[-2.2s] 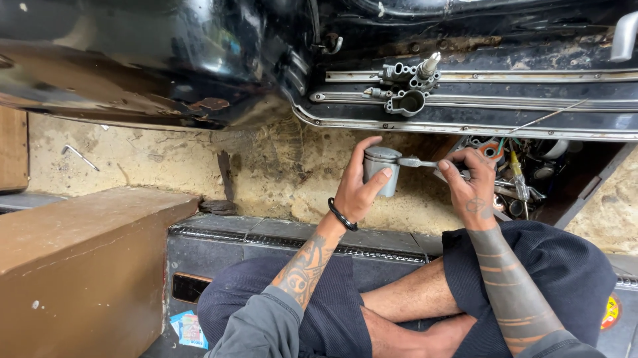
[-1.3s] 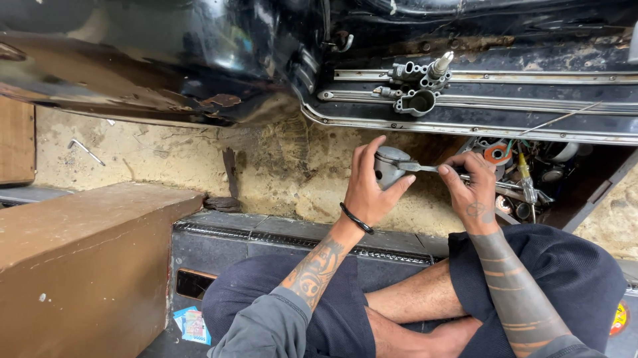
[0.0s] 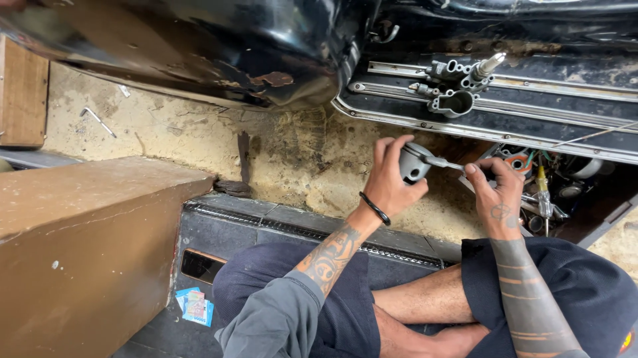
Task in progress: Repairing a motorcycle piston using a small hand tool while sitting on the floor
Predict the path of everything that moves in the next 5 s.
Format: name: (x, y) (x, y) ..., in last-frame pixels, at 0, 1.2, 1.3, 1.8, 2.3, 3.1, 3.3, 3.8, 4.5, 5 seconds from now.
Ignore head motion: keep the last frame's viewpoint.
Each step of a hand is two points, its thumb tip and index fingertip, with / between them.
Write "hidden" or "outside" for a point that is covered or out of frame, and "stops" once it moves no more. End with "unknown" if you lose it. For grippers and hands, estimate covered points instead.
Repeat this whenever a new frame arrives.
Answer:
grey metal piston: (415, 164) (417, 177) (413, 170) (410, 177) (405, 174) (413, 168) (413, 166) (420, 171) (395, 173) (396, 171)
small toothbrush-like cleaning brush: (459, 167) (460, 177) (462, 173) (458, 177) (458, 171) (459, 172) (458, 171) (457, 171) (438, 174) (442, 173)
left hand: (425, 182)/(409, 139) (418, 179)/(416, 144) (419, 175)/(412, 139) (423, 190)/(419, 150) (411, 177)/(410, 144) (432, 182)/(406, 143) (433, 180)/(404, 143) (435, 184)/(416, 146) (387, 156)/(406, 152) (395, 157)/(402, 146)
right hand: (467, 164)/(471, 173) (466, 169)/(463, 173) (467, 169)/(466, 172) (464, 170)/(465, 174) (465, 167)/(466, 171) (466, 166)/(469, 173) (464, 168)/(467, 173) (463, 168)/(467, 173) (446, 172)/(448, 179) (447, 169)/(453, 170)

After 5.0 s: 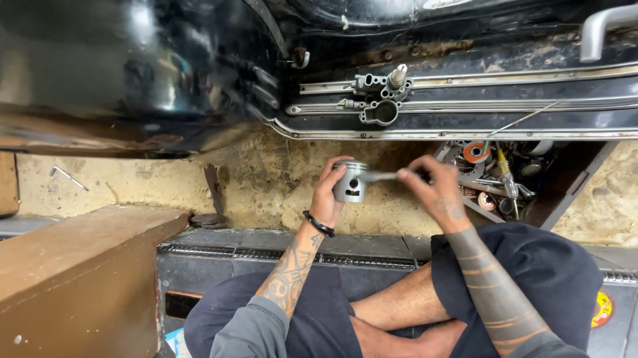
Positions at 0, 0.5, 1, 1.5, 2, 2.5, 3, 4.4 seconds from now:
grey metal piston: (350, 182) (355, 186) (361, 183) (355, 183) (356, 183) (337, 171) (345, 173) (350, 177)
small toothbrush-like cleaning brush: (396, 176) (402, 169) (397, 179) (391, 182) (396, 174) (391, 169) (377, 189) (380, 190)
left hand: (346, 169)/(353, 157) (349, 166)/(362, 161) (355, 164)/(360, 163) (347, 165)/(358, 163) (349, 165)/(356, 164) (321, 152)/(324, 159) (352, 157)/(336, 160) (349, 161)/(339, 159)
right hand: (398, 172)/(406, 171) (405, 165)/(409, 172) (401, 171)/(405, 174) (393, 179)/(402, 181) (393, 172)/(401, 177) (399, 178)/(397, 191) (387, 193)/(378, 187) (383, 195)/(377, 183)

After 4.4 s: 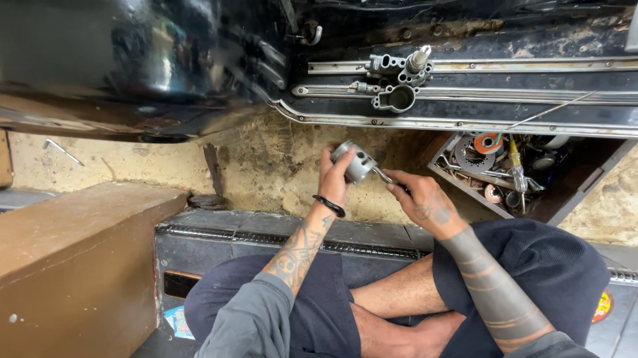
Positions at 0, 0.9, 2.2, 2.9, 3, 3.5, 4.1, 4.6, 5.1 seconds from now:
grey metal piston: (354, 162) (352, 159) (338, 153) (347, 159) (349, 161) (347, 161) (354, 169) (349, 167) (355, 166)
small toothbrush-like cleaning brush: (385, 178) (385, 177) (373, 186) (384, 182) (380, 182) (381, 185) (383, 185) (386, 185) (391, 177)
left hand: (354, 146)/(343, 143) (352, 140)/(343, 143) (331, 140)/(328, 140) (359, 145)/(339, 144) (363, 147)/(343, 145) (340, 149)/(338, 148) (355, 150)/(348, 159) (346, 142)/(345, 148) (353, 142)/(349, 153)
right hand: (388, 184)/(382, 170) (391, 185)/(383, 168) (379, 192)/(373, 181) (388, 188)/(381, 178) (384, 188)/(378, 178) (389, 193)/(380, 180) (390, 192)/(379, 180) (393, 190)/(382, 182) (397, 185)/(387, 173)

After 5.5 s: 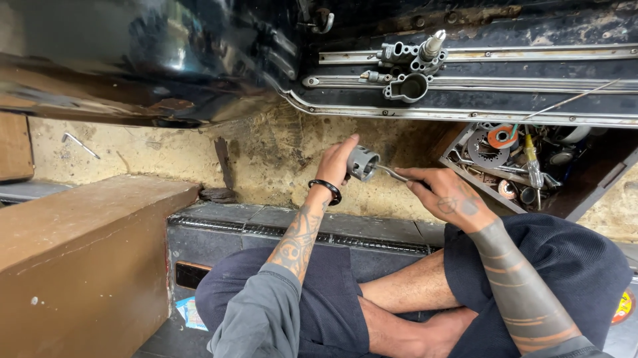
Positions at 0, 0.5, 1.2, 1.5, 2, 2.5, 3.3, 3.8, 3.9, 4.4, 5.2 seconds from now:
grey metal piston: (363, 163) (362, 163) (360, 159) (357, 156) (358, 157) (351, 155) (353, 155) (346, 152) (346, 153) (344, 159) (349, 163)
small toothbrush-like cleaning brush: (399, 176) (400, 174) (411, 164) (408, 173) (400, 173) (399, 179) (401, 172) (400, 166) (397, 162) (386, 185) (399, 171)
left hand: (359, 139)/(356, 156) (357, 137)/(356, 155) (358, 135)/(354, 152) (352, 136)/(350, 150) (352, 135)/(351, 147) (348, 134)/(353, 132) (342, 141)/(357, 134) (335, 138)/(350, 127) (337, 138)/(351, 129) (334, 140)/(349, 134) (346, 141)/(347, 144)
right hand: (407, 182)/(393, 172) (409, 183)/(398, 174) (427, 173)/(418, 165) (421, 180)/(412, 171) (417, 176)/(408, 171) (414, 179)/(398, 182) (413, 173)/(407, 186) (404, 175)/(405, 166) (404, 173)/(401, 164) (398, 187)/(387, 184) (408, 179)/(405, 170)

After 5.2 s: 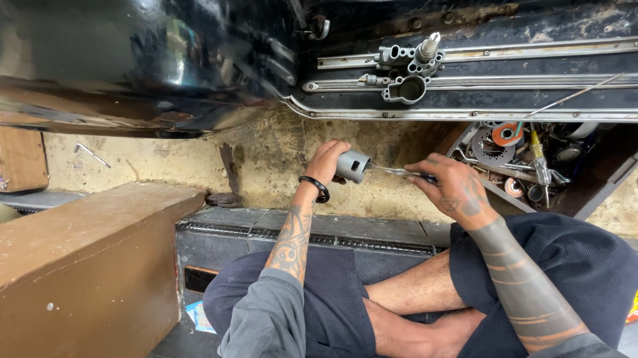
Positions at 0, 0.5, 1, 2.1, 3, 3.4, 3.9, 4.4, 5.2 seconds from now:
grey metal piston: (352, 166) (354, 175) (353, 170) (350, 160) (338, 160) (338, 162) (332, 157) (330, 158) (354, 149)
small toothbrush-like cleaning brush: (402, 172) (401, 183) (400, 169) (389, 187) (379, 198) (378, 195) (383, 183) (379, 189) (393, 180)
left hand: (348, 144)/(350, 147) (357, 152)/(357, 163) (349, 150)/(348, 164) (341, 146)/(354, 128) (322, 133)/(338, 134) (320, 132)/(340, 135) (308, 128)/(327, 131) (294, 129)/(323, 133) (341, 131)/(345, 120)
right hand: (411, 181)/(407, 171) (408, 186)/(405, 184) (417, 171)/(406, 168) (400, 188)/(392, 192) (393, 208)/(382, 203) (391, 199)/(382, 195) (392, 188)/(386, 181) (388, 195)/(380, 190) (406, 188)/(395, 184)

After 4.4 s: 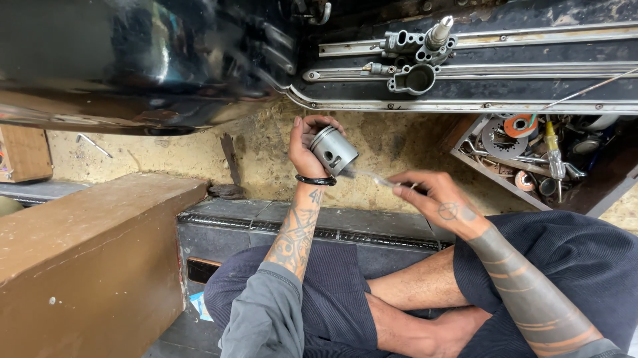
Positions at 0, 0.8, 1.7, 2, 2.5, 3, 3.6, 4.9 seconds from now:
grey metal piston: (334, 150) (359, 140) (367, 189) (378, 215) (368, 235) (354, 257) (379, 236) (447, 176)
small toothbrush-like cleaning brush: (385, 182) (400, 173) (433, 217) (442, 227) (412, 242) (406, 239) (482, 179) (480, 197)
left hand: (297, 120)/(327, 124) (346, 122)/(350, 110) (369, 171)/(366, 171) (382, 206)/(373, 192) (370, 228)/(360, 210) (353, 257)/(335, 232) (370, 232)/(363, 223) (436, 169)/(446, 151)
right hand: (394, 189)/(387, 184) (414, 182)/(402, 177) (448, 233)/(441, 215) (456, 238)/(449, 224) (413, 243)/(408, 235) (414, 239)/(412, 229) (497, 189)/(488, 183) (503, 199)/(503, 192)

